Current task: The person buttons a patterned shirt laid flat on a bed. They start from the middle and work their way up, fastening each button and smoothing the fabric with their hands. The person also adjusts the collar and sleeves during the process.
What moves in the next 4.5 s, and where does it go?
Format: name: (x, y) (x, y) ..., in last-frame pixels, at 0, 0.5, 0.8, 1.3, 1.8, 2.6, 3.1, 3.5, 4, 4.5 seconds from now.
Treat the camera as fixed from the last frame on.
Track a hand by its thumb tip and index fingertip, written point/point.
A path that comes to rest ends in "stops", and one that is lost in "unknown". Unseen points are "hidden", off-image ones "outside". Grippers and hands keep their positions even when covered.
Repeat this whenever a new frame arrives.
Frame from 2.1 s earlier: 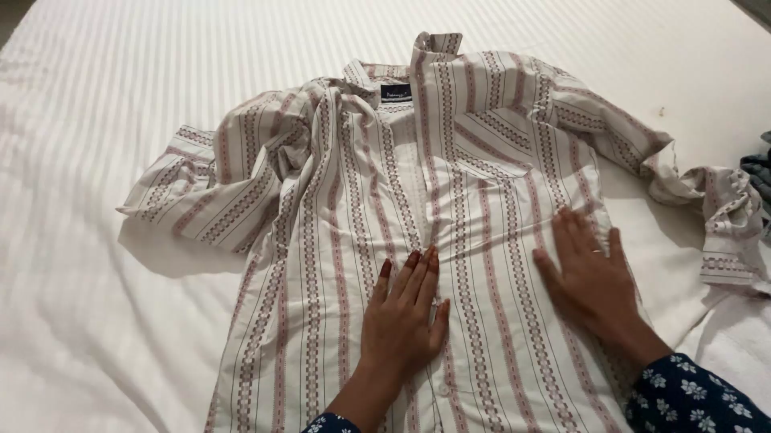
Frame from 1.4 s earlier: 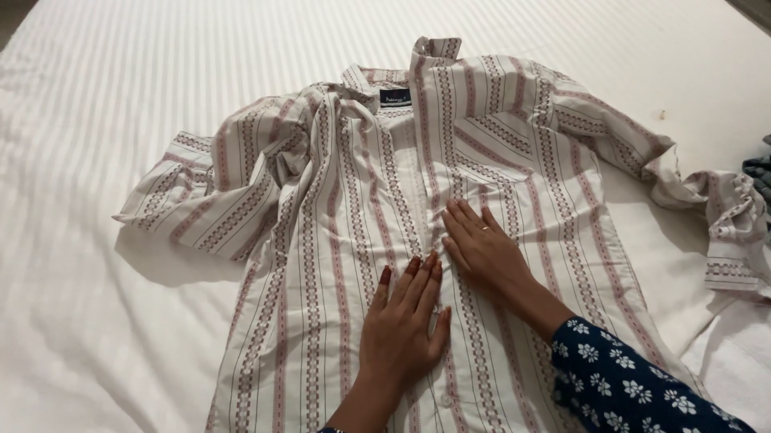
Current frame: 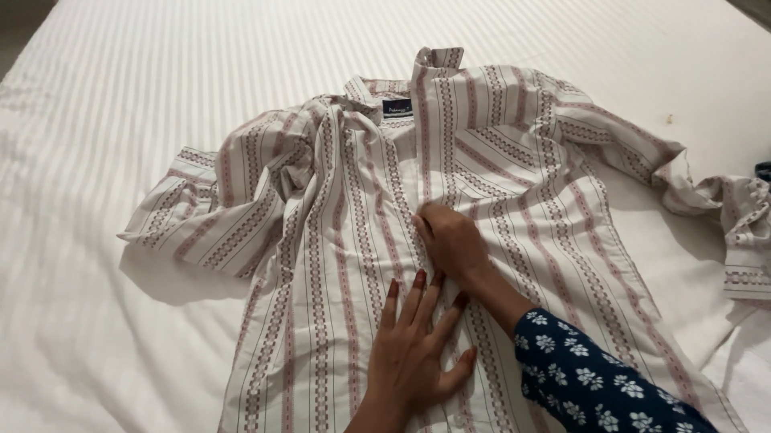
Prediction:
left hand: (471, 348)/(458, 299) (478, 356)/(461, 290) (479, 355)/(459, 288) (481, 356)/(461, 288) (479, 354)/(461, 287) (483, 357)/(464, 287) (480, 351)/(462, 284) (493, 390)/(463, 327) (506, 409)/(485, 340) (433, 306)/(409, 268)
right hand: (413, 217)/(421, 220) (465, 257)/(463, 222) (468, 244)/(460, 213) (513, 220)/(526, 209) (515, 201)/(526, 193) (479, 232)/(474, 212) (448, 234)/(433, 205) (429, 266)/(413, 239) (399, 264)/(378, 242) (453, 238)/(452, 207)

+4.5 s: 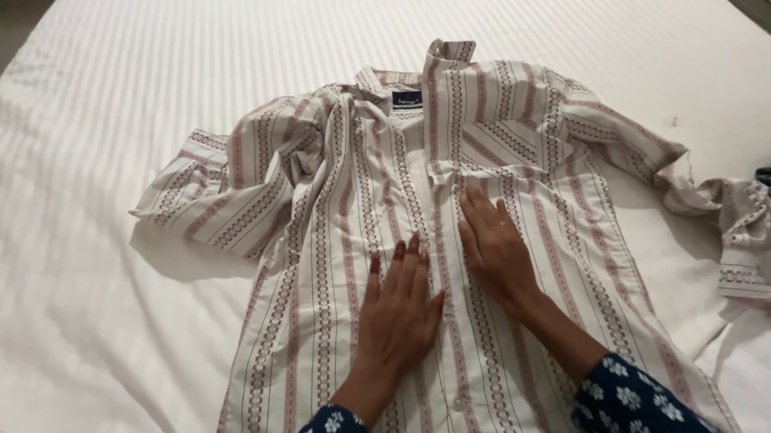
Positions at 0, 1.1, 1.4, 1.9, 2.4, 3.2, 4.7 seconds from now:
left hand: (440, 292)/(419, 252) (414, 224)/(406, 215) (429, 226)/(415, 239) (436, 228)/(422, 238) (431, 230)/(419, 242) (432, 227)/(422, 239) (436, 232)/(421, 240)
right hand: (465, 225)/(465, 194) (436, 309)/(453, 259) (442, 252)/(452, 242) (450, 235)/(454, 232) (446, 230)/(444, 231) (447, 229)/(440, 234) (435, 233)/(439, 244)

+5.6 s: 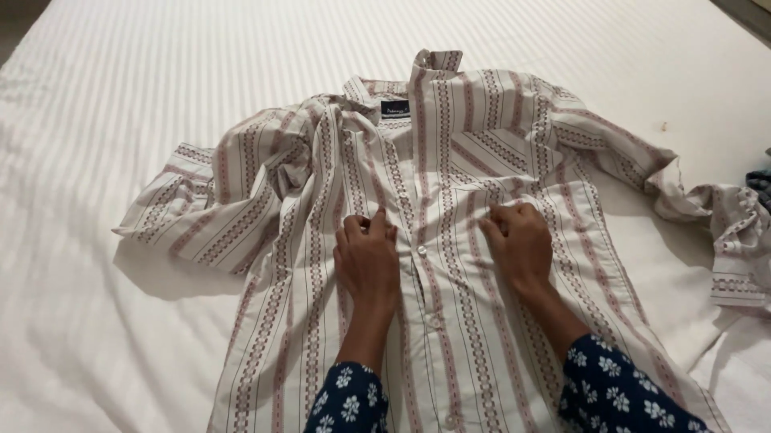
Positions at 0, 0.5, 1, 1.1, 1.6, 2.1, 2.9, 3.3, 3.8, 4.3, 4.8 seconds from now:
white shirt with pink patterned stripes: (422, 247) (424, 245) (426, 246) (426, 248) (432, 275) (437, 286) (436, 288) (433, 271) (431, 265) (430, 262) (427, 256)
left hand: (393, 229)/(382, 218) (374, 220)/(372, 202) (420, 293)/(390, 254) (420, 313)/(388, 265) (420, 422)/(382, 351) (476, 385)/(411, 328) outside/(434, 390) (485, 352)/(450, 306) (478, 349)/(438, 303) (481, 315)/(434, 263) (478, 321)/(425, 260)
right hand: (484, 219)/(489, 209) (485, 210)/(494, 210) (496, 292)/(515, 251) (506, 310)/(529, 259) (565, 390)/(592, 320) (485, 365)/(536, 303) (475, 428)/(513, 360) (487, 325)/(505, 280) (567, 275)/(591, 248) (492, 260)/(484, 227) (532, 223)/(546, 186)

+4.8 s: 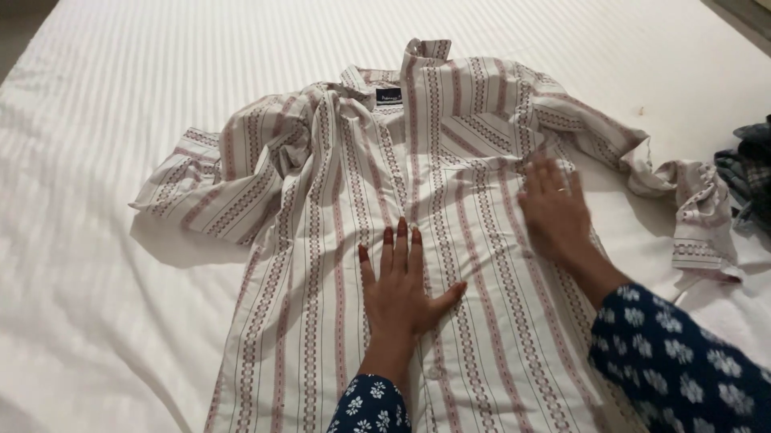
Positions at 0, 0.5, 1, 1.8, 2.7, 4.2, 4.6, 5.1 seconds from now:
white shirt with pink patterned stripes: (414, 229) (418, 234) (414, 231) (423, 251) (430, 260) (431, 279) (424, 265) (428, 265)
left hand: (461, 286)/(413, 230) (467, 300)/(386, 230) (394, 257)/(351, 212) outside/(370, 432) outside/(360, 422) outside/(292, 422) outside (215, 429)/(223, 409)
right hand: (514, 197)/(528, 163) (494, 250)/(493, 214) (522, 226)/(539, 194) outside outside/(574, 410) (623, 394)/(620, 388) outside/(692, 381) unknown

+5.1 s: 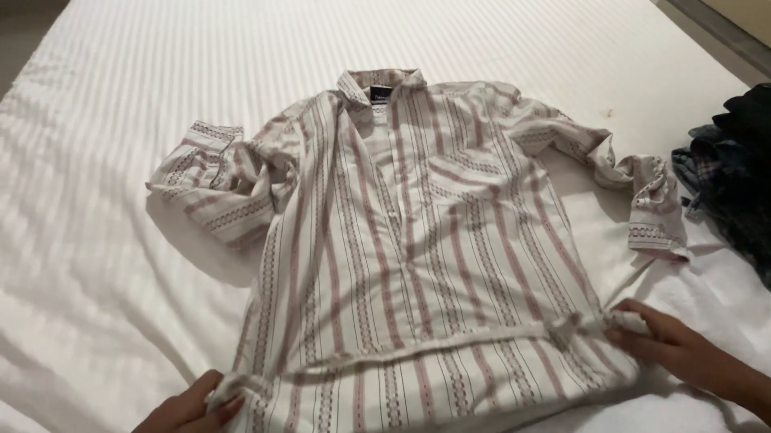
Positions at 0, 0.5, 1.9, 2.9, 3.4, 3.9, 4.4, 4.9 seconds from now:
white shirt with pink patterned stripes: (408, 253) (407, 273) (403, 257) (395, 251) (397, 250) (398, 246) stops

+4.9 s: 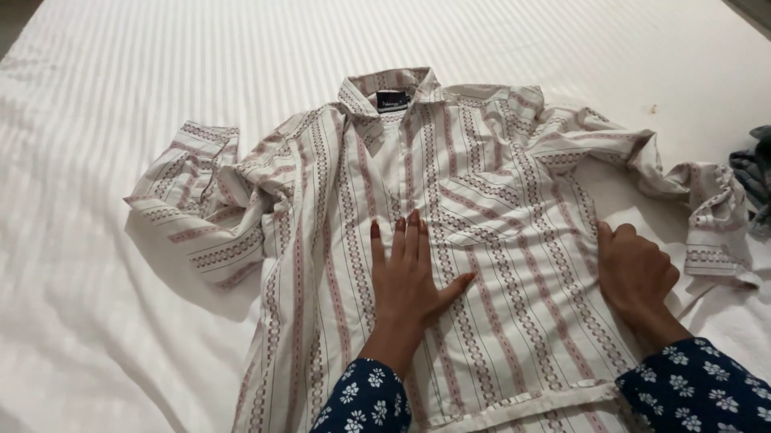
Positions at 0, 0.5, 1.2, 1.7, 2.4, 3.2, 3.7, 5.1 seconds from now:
left hand: (473, 275)/(417, 220) (458, 249)/(438, 209) (467, 248)/(447, 209) (549, 419)/(572, 381) (494, 339)/(482, 304) (401, 281)/(379, 238) (383, 273)/(362, 232) (371, 314)/(337, 263)
right hand: (600, 227)/(616, 252) (615, 283)/(631, 323) (634, 335)/(665, 339) (498, 303)/(493, 262) (516, 257)/(523, 218) (528, 243)/(541, 201) (431, 279)/(433, 233) (372, 332)/(366, 281)

